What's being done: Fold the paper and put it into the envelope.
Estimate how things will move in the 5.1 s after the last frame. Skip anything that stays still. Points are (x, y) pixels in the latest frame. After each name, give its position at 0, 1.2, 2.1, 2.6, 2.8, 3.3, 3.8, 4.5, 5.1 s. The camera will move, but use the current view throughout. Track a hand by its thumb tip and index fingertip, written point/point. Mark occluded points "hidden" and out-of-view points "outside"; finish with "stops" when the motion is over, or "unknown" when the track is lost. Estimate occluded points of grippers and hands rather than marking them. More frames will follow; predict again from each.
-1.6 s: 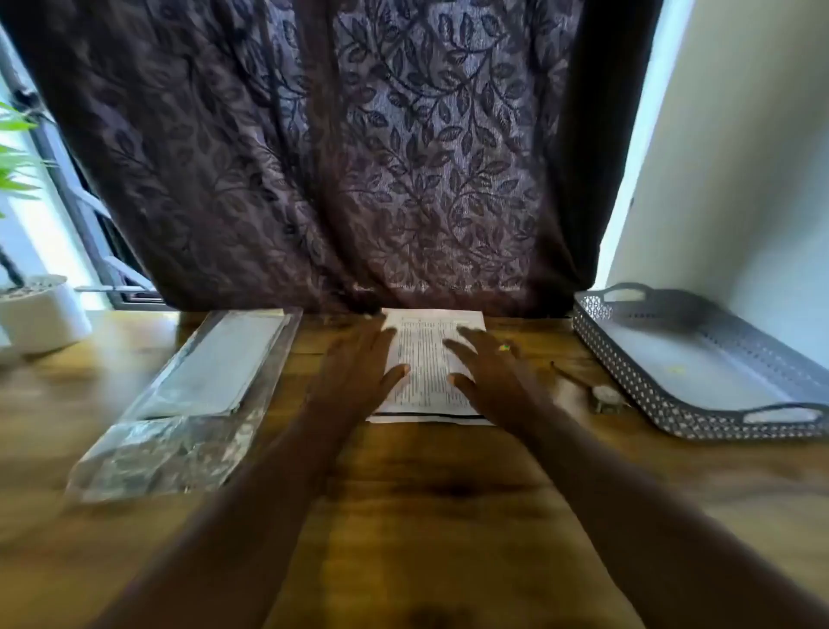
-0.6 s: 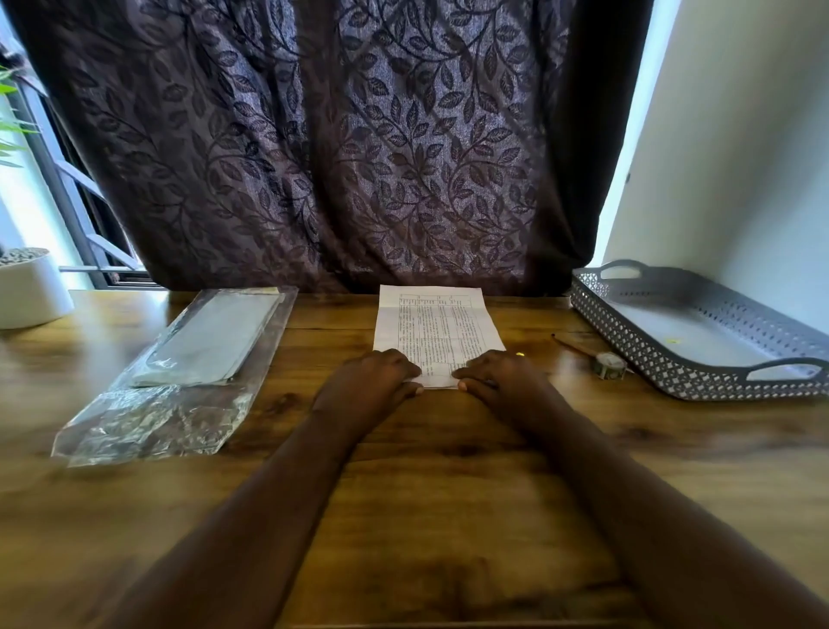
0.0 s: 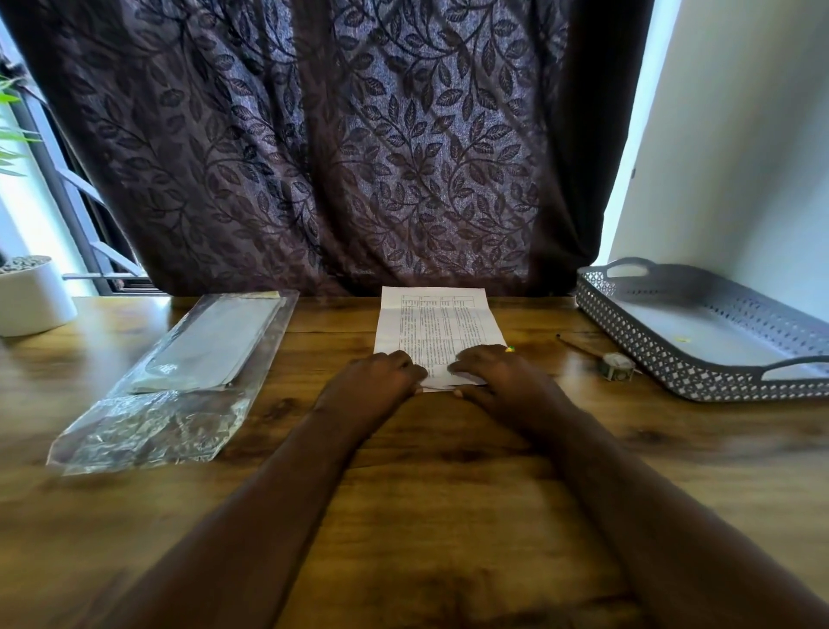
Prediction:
white sheet with printed table: (438, 336) (435, 342) (446, 399) (456, 409) (458, 411) (456, 419) (437, 435) (464, 453) (463, 449)
paper stack with WS 17 form: (438, 389) (407, 397) (425, 507) (463, 492) (468, 487) (470, 486) (458, 507) (494, 480) (494, 480)
left hand: (421, 383)/(430, 362) (370, 342)/(375, 346) (379, 357)/(373, 345) (380, 334)/(366, 318) (388, 334)/(378, 316) (386, 348)/(377, 313) (383, 352)/(385, 317) (387, 354)/(388, 338) (388, 341)/(390, 345)
right hand: (458, 387)/(451, 365) (460, 396)/(434, 370) (462, 479)/(444, 435) (499, 346)/(513, 353) (496, 339)/(514, 349) (496, 339)/(511, 344) (481, 342)/(478, 330) (502, 346)/(505, 337) (503, 337)/(506, 338)

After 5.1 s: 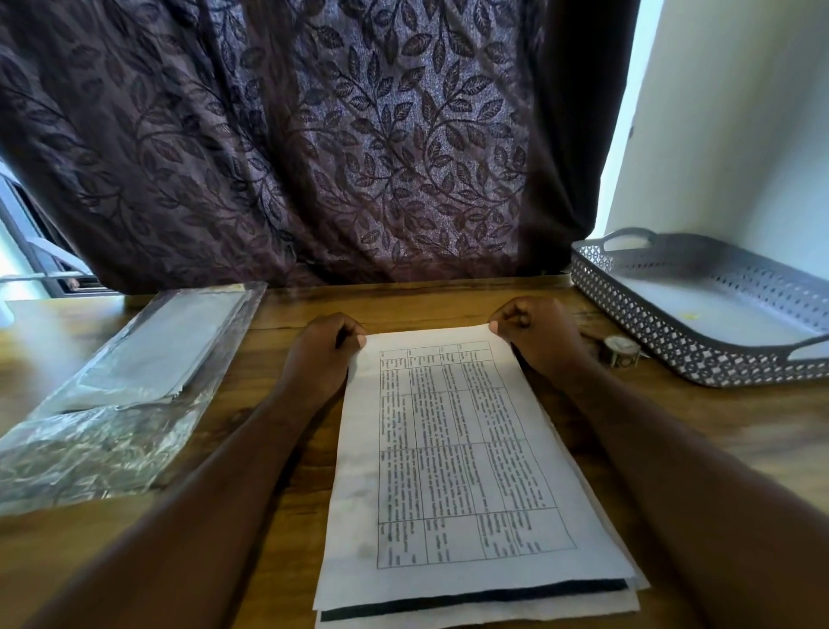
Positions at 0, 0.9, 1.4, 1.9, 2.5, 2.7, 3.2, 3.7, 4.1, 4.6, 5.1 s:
white sheet with printed table: (451, 451) (455, 419) (456, 404) (441, 415) (457, 436) (449, 431) (439, 409) (400, 414) (422, 403) (442, 390) (450, 370)
left hand: (361, 335)/(362, 339) (360, 304)/(354, 314) (364, 318)/(372, 301) (372, 327)/(374, 307) (405, 325)/(411, 321) (391, 325)/(398, 320) (366, 319)/(372, 314) (424, 303)/(432, 282) (379, 302)/(383, 299) (348, 297)/(352, 302) (366, 314)/(374, 301)
right hand: (491, 324)/(493, 325) (484, 323)/(485, 301) (509, 303)/(500, 293) (492, 320)/(491, 315) (423, 325)/(420, 324) (440, 319)/(435, 323) (490, 310)/(492, 316) (440, 304)/(440, 300) (484, 292)/(485, 289) (505, 299)/(505, 294) (509, 306)/(506, 285)

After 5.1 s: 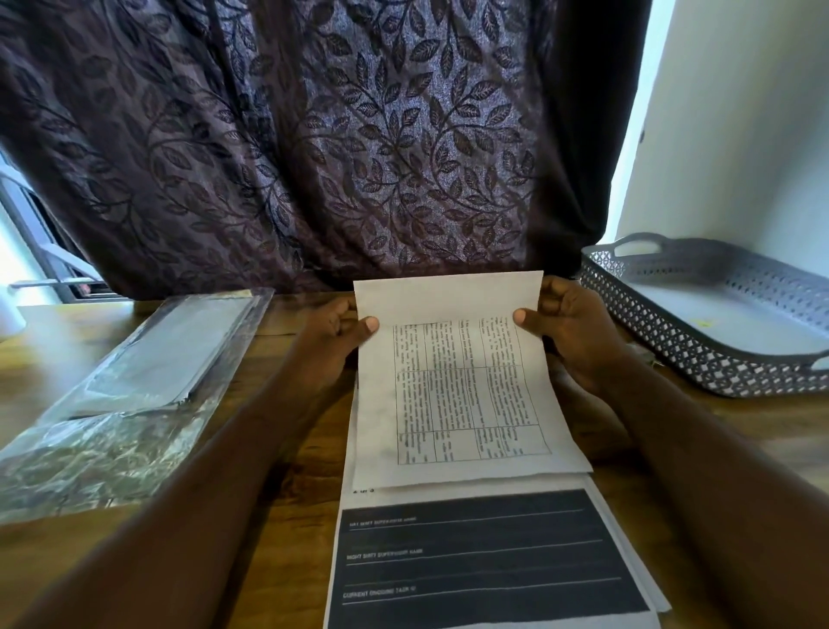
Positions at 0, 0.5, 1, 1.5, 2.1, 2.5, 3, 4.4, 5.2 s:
white sheet with printed table: (459, 379) (453, 396) (451, 384) (449, 399) (443, 389) (426, 377) (435, 374) (453, 334) (452, 355)
left hand: (374, 321)/(381, 308) (351, 314)/(377, 326) (385, 330)/(389, 331) (420, 328)/(426, 326) (387, 330)/(394, 326) (402, 318)/(391, 293) (384, 313)/(384, 322) (366, 322)/(379, 309) (395, 333)/(399, 335)
right hand: (519, 314)/(516, 292) (532, 311)/(504, 324) (495, 322)/(488, 299) (441, 322)/(446, 342) (515, 329)/(513, 343) (473, 307)/(471, 308) (492, 301)/(490, 300) (524, 309)/(513, 292) (510, 316)/(508, 297)

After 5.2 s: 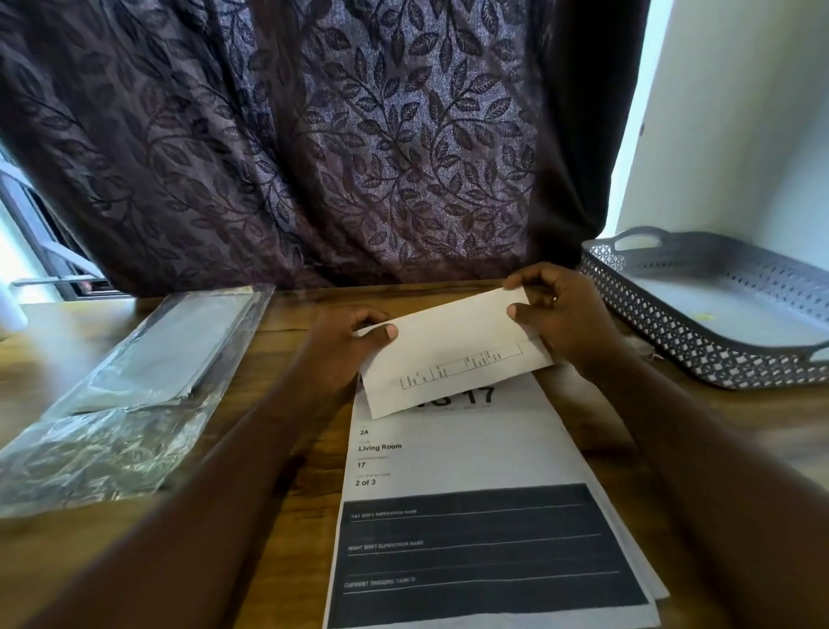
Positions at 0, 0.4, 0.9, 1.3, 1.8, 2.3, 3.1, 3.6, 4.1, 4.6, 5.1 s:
white sheet with printed table: (452, 349) (437, 375) (448, 350) (442, 344) (411, 352) (440, 329) (431, 288) (449, 295) (465, 263) (486, 278) (455, 292)
left hand: (396, 327)/(400, 329) (429, 329)/(430, 328) (390, 309)/(395, 309) (379, 308)/(382, 308) (426, 312)/(432, 306) (368, 294)/(368, 294) (358, 301)/(368, 296) (368, 284)/(390, 296) (400, 299)/(410, 294) (419, 310)/(426, 304) (390, 305)/(399, 305)
right hand: (510, 309)/(508, 291) (441, 324)/(443, 334) (502, 301)/(504, 315) (508, 302)/(510, 303) (442, 310)/(444, 306) (518, 280)/(519, 279) (535, 293)/(520, 269) (517, 296)/(510, 282) (475, 288)/(456, 280) (507, 266)/(501, 256) (526, 282)/(511, 279)

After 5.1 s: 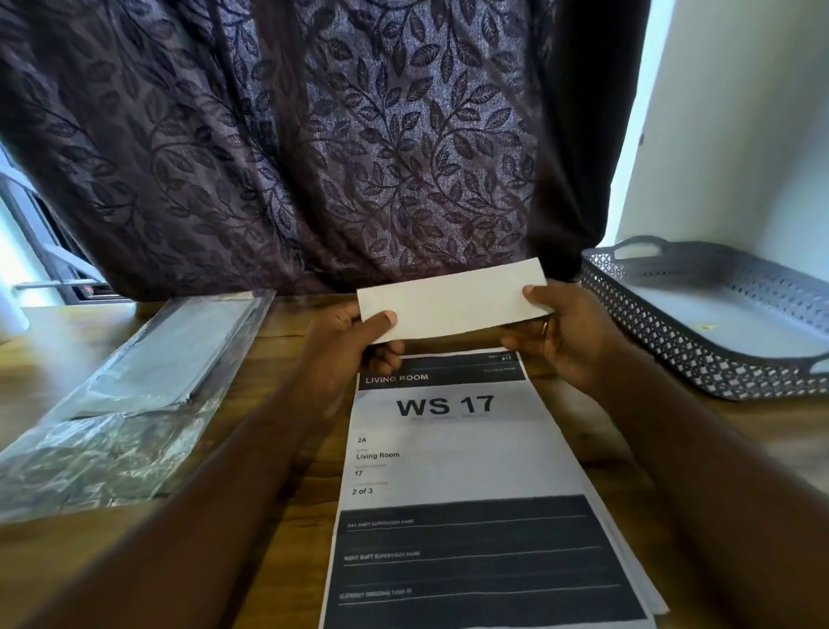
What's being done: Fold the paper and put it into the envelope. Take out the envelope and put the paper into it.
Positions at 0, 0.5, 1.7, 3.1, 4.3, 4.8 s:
white sheet with printed table: (453, 301) (353, 289) (445, 337) (418, 384) stops
clear plastic bag of envelopes: (139, 396) (139, 396) (139, 396) (124, 390) (145, 372) (144, 369)
left hand: (389, 312)/(398, 313) (442, 315)/(442, 296) (356, 325)/(367, 316) (60, 483)/outside (25, 483)/outside (6, 481)/(27, 476)
right hand: (525, 290)/(510, 287) (441, 312)/(428, 310) (505, 321)/(508, 328) (101, 494)/(88, 494) (91, 416)/(91, 391) (75, 427)/(89, 416)

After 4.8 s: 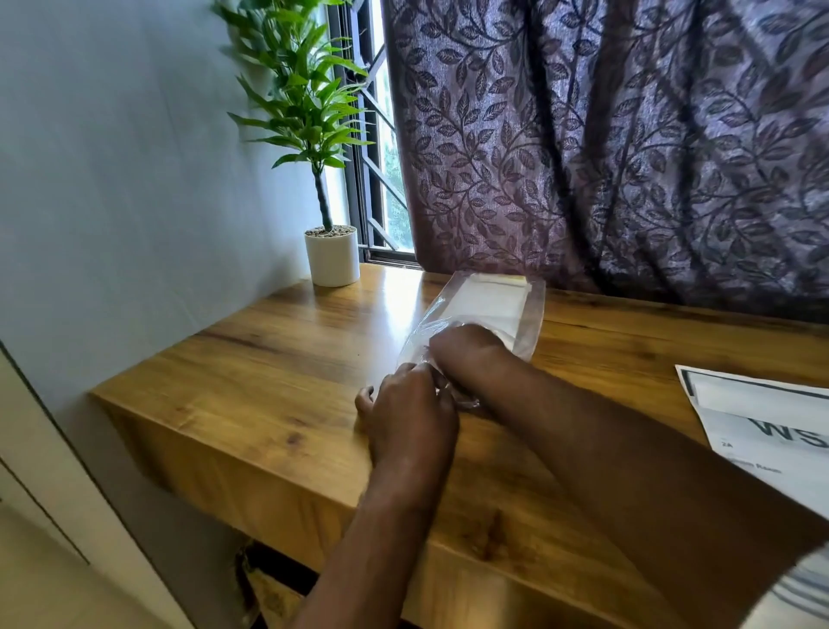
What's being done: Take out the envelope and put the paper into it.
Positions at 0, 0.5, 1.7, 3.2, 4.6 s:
white envelope: (482, 311) (435, 329) outside (770, 402) (778, 415)
clear plastic bag of envelopes: (473, 327) (469, 332) (442, 331) stops
left hand: (441, 384)/(442, 385) (445, 377)/(452, 389) (665, 282)/(676, 334) (742, 335)/(742, 349) (786, 343)/(762, 354)
right hand: (444, 358)/(442, 353) (443, 327)/(439, 314) outside outside outside

